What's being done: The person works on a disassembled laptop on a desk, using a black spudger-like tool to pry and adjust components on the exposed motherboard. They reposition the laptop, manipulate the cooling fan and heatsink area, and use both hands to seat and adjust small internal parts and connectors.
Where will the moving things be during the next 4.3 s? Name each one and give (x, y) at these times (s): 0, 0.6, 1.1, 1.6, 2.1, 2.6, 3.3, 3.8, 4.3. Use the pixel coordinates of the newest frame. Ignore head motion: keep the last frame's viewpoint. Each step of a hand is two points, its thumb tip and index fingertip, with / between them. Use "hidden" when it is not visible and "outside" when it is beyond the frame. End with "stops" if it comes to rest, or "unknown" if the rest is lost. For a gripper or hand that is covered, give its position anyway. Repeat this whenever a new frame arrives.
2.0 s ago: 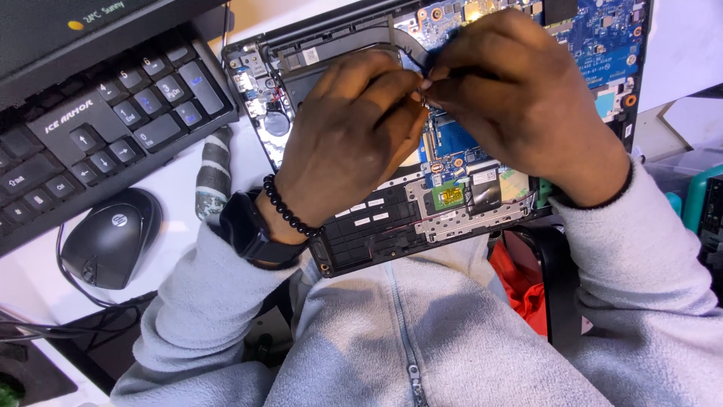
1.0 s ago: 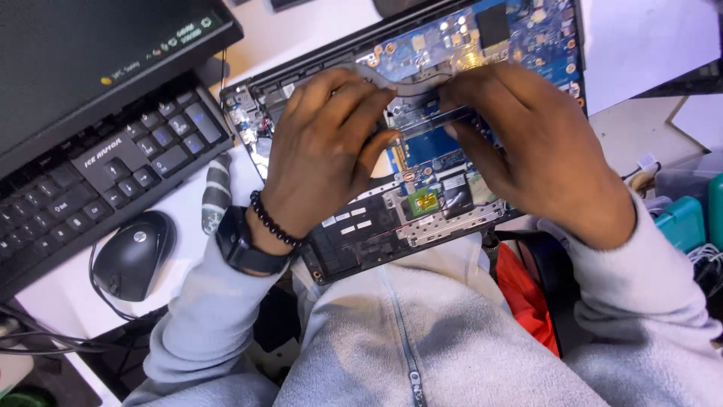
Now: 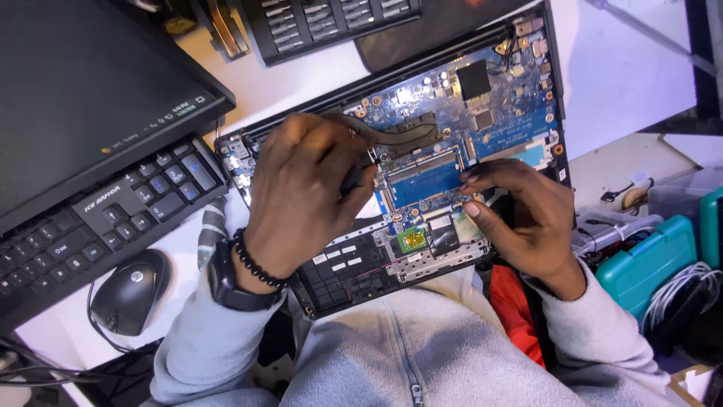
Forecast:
black ribbon cable with metal connector: hidden hidden hidden hidden (382, 174) (370, 167) (383, 163) (374, 159) (373, 158)
left hand: (376, 168)/(363, 146) (378, 168)/(368, 169) (357, 156)/(371, 152) (365, 157)/(375, 155) (368, 188)/(391, 165) (345, 156)/(376, 158) (360, 149)/(372, 155) (365, 144)/(366, 137) (385, 186)/(372, 133)
right hand: (467, 203)/(473, 186) (466, 198)/(472, 184) (462, 204)/(468, 187) (466, 206)/(475, 188) (477, 201)/(488, 191) (489, 209)/(491, 196) (478, 202)/(484, 187) (395, 188)/(391, 147) (376, 151)/(377, 129)

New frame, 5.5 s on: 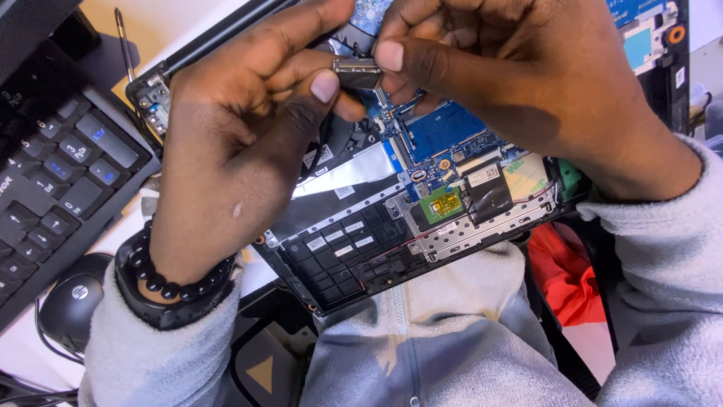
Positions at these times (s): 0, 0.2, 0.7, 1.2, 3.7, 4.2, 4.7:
black ribbon cable with metal connector: (356, 71) (356, 77) (366, 86) (370, 70) (359, 83) hidden hidden
left hand: (338, 78)/(345, 5) (334, 76)/(347, 4) (351, 115)/(337, 31) (369, 99)/(357, 87) (383, 96)/(363, 96) (380, 145)/(365, 103) (382, 113)/(366, 104)
right hand: (380, 52)/(384, 65) (378, 67)/(379, 71) (384, 53)/(399, 74) (372, 46)/(385, 56) unknown

